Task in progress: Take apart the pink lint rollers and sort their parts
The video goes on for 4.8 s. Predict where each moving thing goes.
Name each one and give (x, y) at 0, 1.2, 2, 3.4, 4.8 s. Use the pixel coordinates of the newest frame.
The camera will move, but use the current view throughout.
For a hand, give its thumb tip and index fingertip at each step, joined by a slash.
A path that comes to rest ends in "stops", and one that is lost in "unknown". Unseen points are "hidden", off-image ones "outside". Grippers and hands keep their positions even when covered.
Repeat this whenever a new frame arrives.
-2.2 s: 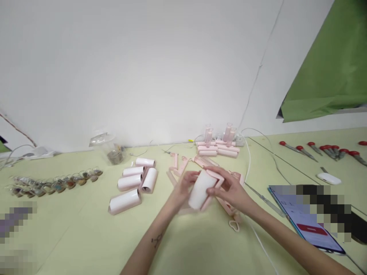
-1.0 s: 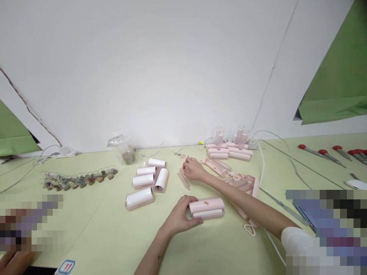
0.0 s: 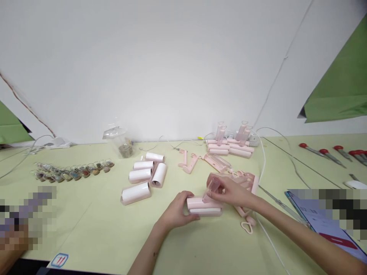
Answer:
pink heart-loop handle cap: hidden (230, 160) (229, 170) (210, 187) hidden
left hand: (198, 218)/(195, 197) (223, 188)/(209, 196) (226, 204)/(211, 198) (210, 188)/(211, 195) unknown
right hand: (210, 192)/(214, 191) (225, 161)/(224, 158) (222, 174)/(221, 168) (207, 189)/(198, 196) unknown

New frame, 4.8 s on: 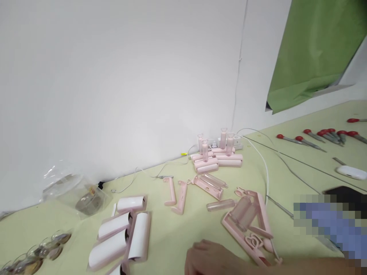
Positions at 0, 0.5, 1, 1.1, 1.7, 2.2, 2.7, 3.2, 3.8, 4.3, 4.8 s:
pink lint roller head with white roll: hidden (189, 199) (185, 168) stops
clear pink handle tube: hidden (190, 176) (182, 157) (180, 153) stops
pink heart-loop handle cap: hidden (192, 155) (180, 146) (178, 146) hidden hidden hidden hidden hidden hidden hidden
white lint roll: (115, 271) (115, 271) (115, 271) (115, 271) outside (211, 241) (224, 238) (226, 260) (223, 272) (201, 249) (204, 255)
translucent pink roller cover: outside outside outside outside outside (192, 260) (194, 258) (200, 266) stops
round pink end cap: hidden hidden hidden hidden hidden hidden (214, 243) (198, 243) (199, 259) outside outside

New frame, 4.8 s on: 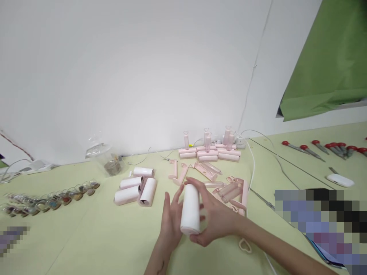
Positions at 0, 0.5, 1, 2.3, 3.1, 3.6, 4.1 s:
white lint roll: (190, 209) (161, 208) (168, 208) hidden hidden (198, 240) (196, 252)
pink roller frame: (182, 174) (182, 178) (188, 215) hidden hidden (212, 247) (211, 261)
round pink end cap: (190, 230) (165, 225) (172, 225) hidden hidden hidden hidden
left hand: (174, 194)/(186, 187) (156, 192)/(163, 194) (163, 191)/(169, 194) unknown
right hand: (194, 237)/(187, 180) (182, 162)/(182, 159) (176, 182)/(185, 184) unknown

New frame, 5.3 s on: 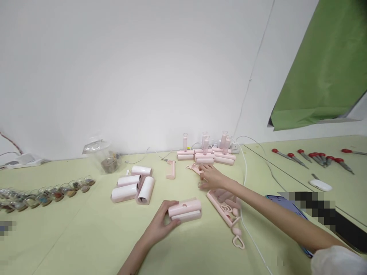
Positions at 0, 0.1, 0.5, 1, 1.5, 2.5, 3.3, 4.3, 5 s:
white lint roll: (185, 214) (186, 212) (188, 214) (188, 214) (181, 217) (185, 223) (191, 225) (191, 225) (193, 228)
translucent pink roller cover: (186, 218) (187, 217) (187, 219) (187, 219) (187, 221) (187, 227) (191, 229) (191, 230) (193, 233)
pink roller frame: (185, 206) (186, 205) (187, 207) (186, 206) (177, 212) (185, 214) (193, 217) (193, 217) (195, 218)
clear pink handle tube: (205, 185) (203, 184) (186, 192) (188, 198) (187, 200) (184, 205) (185, 201) (187, 208) (187, 206)
pink heart-loop handle cap: hidden hidden hidden hidden (224, 181) (228, 173) (195, 183) (186, 193) (186, 191)
left hand: (178, 220)/(178, 203) (178, 220)/(174, 199) (179, 221)/(177, 204) (180, 222)/(177, 204) (181, 221)/(176, 208) (187, 214)/(175, 180) (198, 203)/(190, 205) (174, 196)/(189, 205) (170, 192)/(188, 208)
right hand: (202, 185)/(203, 183) (201, 184)/(202, 182) (187, 188)/(184, 183) (185, 195)/(191, 196) (177, 193)/(177, 196) (223, 170)/(226, 175) (195, 180)/(190, 175) (179, 201)/(167, 209) (177, 197)/(168, 200)

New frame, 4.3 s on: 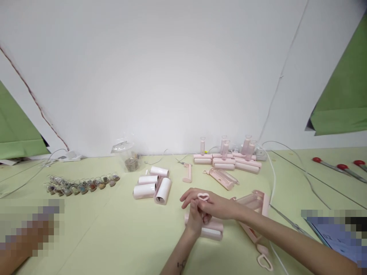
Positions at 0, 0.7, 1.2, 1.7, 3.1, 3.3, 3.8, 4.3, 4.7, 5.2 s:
white lint roll: (208, 231) (209, 234) (209, 236) (210, 238) (170, 164) stops
translucent pink roller cover: (208, 236) (209, 239) (209, 241) (209, 242) (170, 167) stops
pink roller frame: (209, 224) (212, 225) (213, 228) (213, 230) (170, 160) stops
clear pink handle tube: (204, 213) (203, 211) (204, 215) (204, 219) (168, 151) stops
pink heart-loop handle cap: (203, 197) (203, 195) (203, 199) (203, 201) (167, 144) stops
white lint roll: (163, 190) (163, 190) (163, 190) (163, 190) (162, 195) (169, 201) (219, 206) (232, 206) (229, 205) (233, 199)
translucent pink roller cover: (167, 196) (167, 196) (167, 196) (167, 196) (165, 201) (171, 206) (216, 207) (216, 200) (197, 193) (189, 203)
right hand: (196, 205)/(184, 210) (194, 200)/(185, 202) (192, 205)/(191, 215) (201, 214)/(198, 203) (170, 200)/(158, 187) (172, 208)/(163, 191) (219, 190)/(210, 200) (226, 191)/(217, 198) (219, 199)/(218, 196) (222, 196)/(219, 191)

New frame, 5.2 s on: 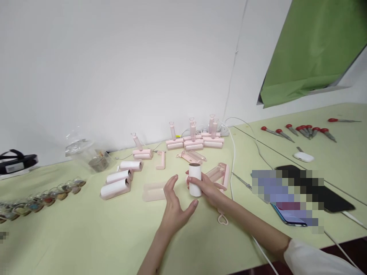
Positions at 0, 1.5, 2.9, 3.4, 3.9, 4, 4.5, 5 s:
white lint roll: (195, 180) (196, 202) (180, 164) (180, 159) stops
white lint roll: (115, 188) (115, 188) (115, 188) (116, 190) (118, 195) (122, 200) (187, 194) (195, 191)
translucent pink roller cover: (116, 194) (116, 194) (116, 194) (117, 195) (121, 200) (124, 206) (179, 198) (166, 190)
left hand: (191, 197)/(177, 177) (181, 191)/(185, 182) (144, 191)/(139, 177) (125, 192)/(110, 184) (115, 200)/(105, 198) (117, 199)/(109, 195) (189, 174)/(180, 181) (162, 176)/(158, 169)
right hand: (188, 178)/(187, 174) (185, 197)/(187, 200) (178, 168)/(177, 161) (157, 181)/(152, 170) (162, 190)/(155, 171) (164, 190)/(159, 176) (191, 176)/(176, 192) (194, 178)/(185, 187)

